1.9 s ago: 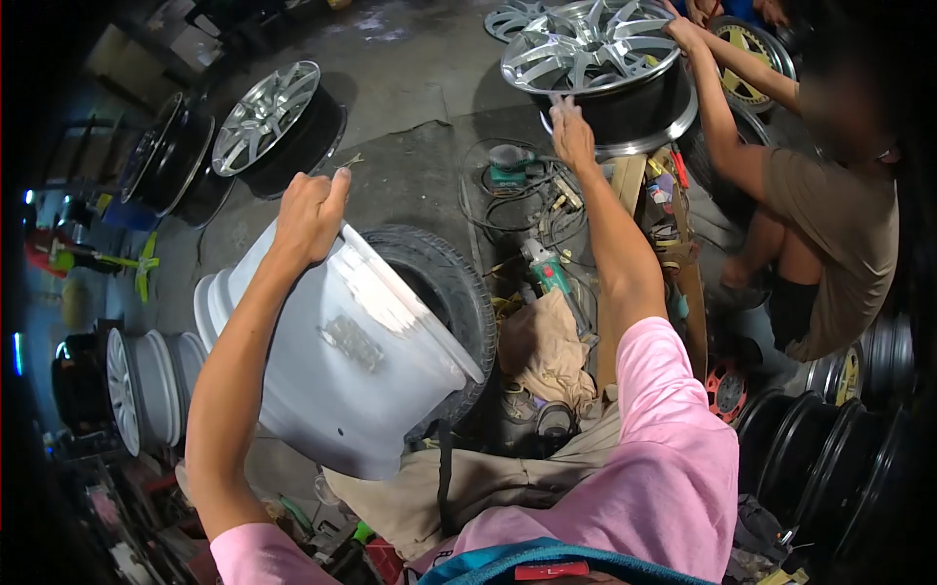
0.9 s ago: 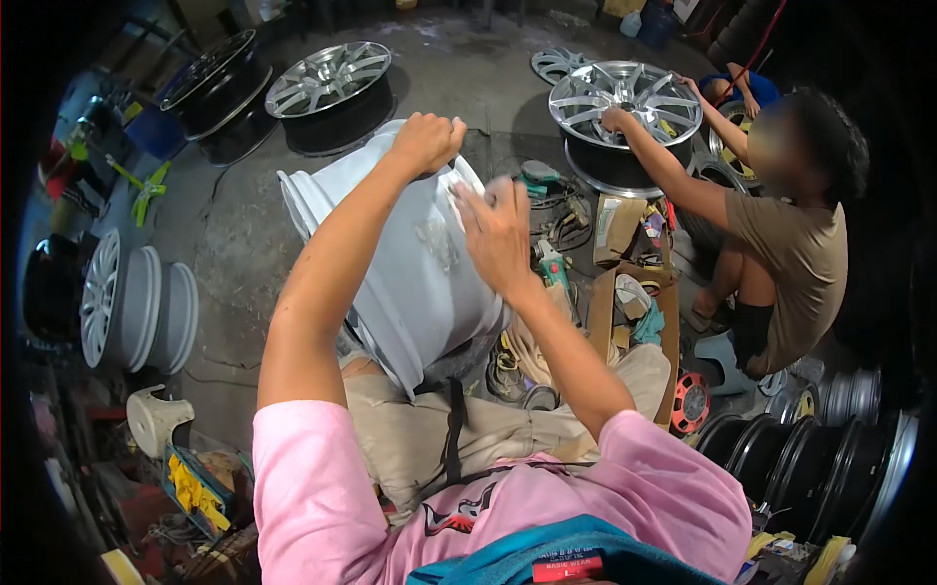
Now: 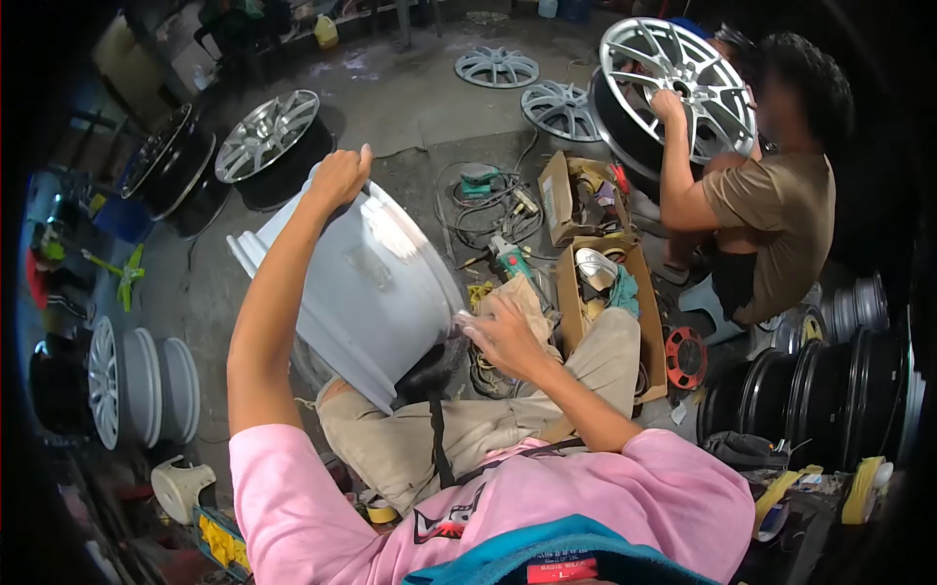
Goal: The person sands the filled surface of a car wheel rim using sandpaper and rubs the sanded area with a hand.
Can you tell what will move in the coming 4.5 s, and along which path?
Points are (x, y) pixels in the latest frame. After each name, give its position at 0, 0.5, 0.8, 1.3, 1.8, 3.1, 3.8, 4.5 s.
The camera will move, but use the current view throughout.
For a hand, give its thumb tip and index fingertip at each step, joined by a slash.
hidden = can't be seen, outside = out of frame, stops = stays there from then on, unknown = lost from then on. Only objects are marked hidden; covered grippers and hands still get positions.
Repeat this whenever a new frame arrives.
small piece of sandpaper: (464, 320) (526, 330) (532, 324) (537, 287) (532, 288) (678, 156) hidden hidden
left hand: (363, 165)/(358, 157) (427, 296)/(398, 230) (436, 287)/(421, 262) (341, 236)/(330, 256) (231, 221)/(248, 264) (251, 212)/(245, 259) stops
right hand: (475, 330)/(465, 315) (513, 331)/(517, 322) (518, 328)/(524, 321) (536, 286)/(527, 275) (521, 297)/(520, 291) (674, 155)/(678, 151) (675, 167)/(676, 166) (664, 165)/(669, 160)

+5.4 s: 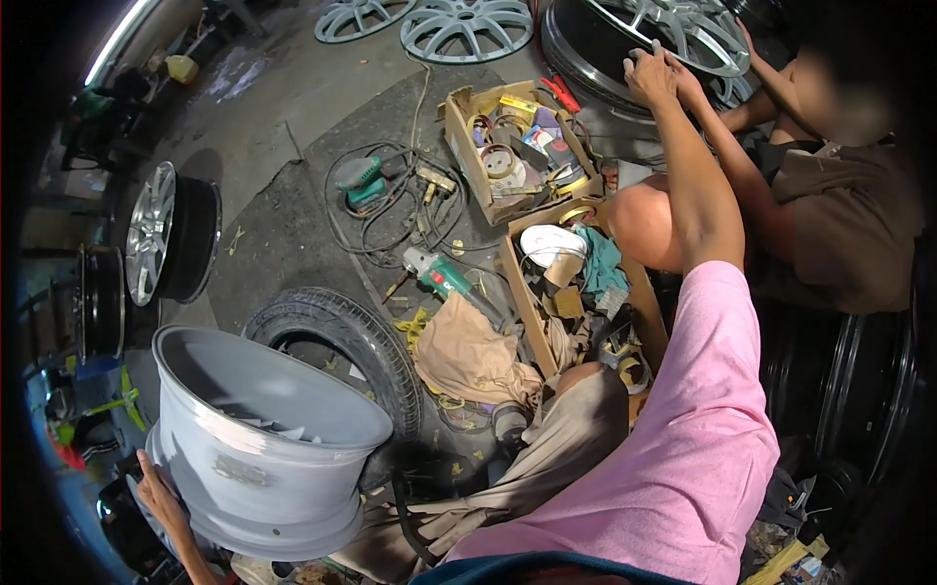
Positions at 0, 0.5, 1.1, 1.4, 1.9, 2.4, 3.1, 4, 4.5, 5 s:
grey primed wheel rim: (263, 445) (265, 445) (265, 444) (263, 444) (249, 458) (255, 457) (264, 445) (264, 443) (263, 442) (251, 461)
small piece of sandpaper: hidden hidden hidden (613, 74) (585, 97) (580, 106) hidden (658, 63) (614, 63) (550, 160)
right hand: (625, 62)/(631, 51) (627, 68)/(633, 54) (628, 67)/(631, 55) (608, 78)/(612, 67) (578, 110)/(588, 89) (570, 115)/(570, 102) (668, 48)/(669, 45) (661, 44)/(664, 42) (608, 60)/(602, 60) (555, 164)/(543, 152)

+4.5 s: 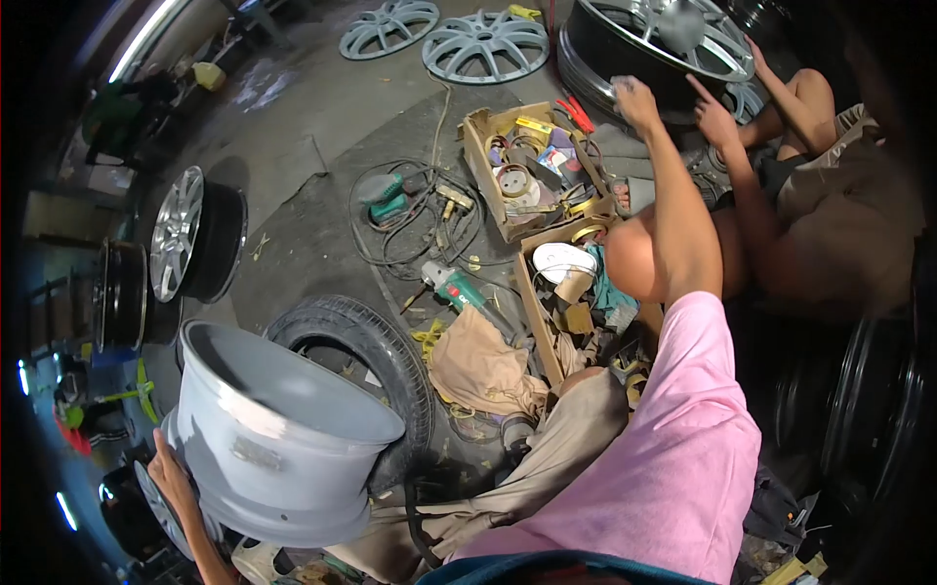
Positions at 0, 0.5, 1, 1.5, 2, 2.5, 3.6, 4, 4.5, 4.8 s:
grey primed wheel rim: (278, 434) (265, 449) (264, 468) (265, 464) (259, 475) (253, 481) (246, 487) stops
small piece of sandpaper: (622, 85) (556, 181) (516, 241) (463, 320) (406, 408) (268, 458) (226, 437) (206, 418) (200, 412) (250, 444)
left hand: (156, 434)/(174, 469) (159, 432)/(180, 466) (157, 442)/(183, 460) (159, 438)/(185, 451) (157, 442)/(181, 450) (156, 444)/(181, 453) (156, 447)/(182, 458) (155, 449)/(183, 462) (157, 449)/(180, 453) (158, 447)/(184, 468)
right hand: (616, 83)/(611, 82) (559, 185)/(550, 174) (531, 375)/(519, 366) (559, 354)/(549, 347) (400, 426)/(387, 386) (257, 460)/(252, 449) (225, 439)/(222, 434) (206, 422)/(198, 409) (206, 419)/(202, 410) (251, 449)/(249, 440)

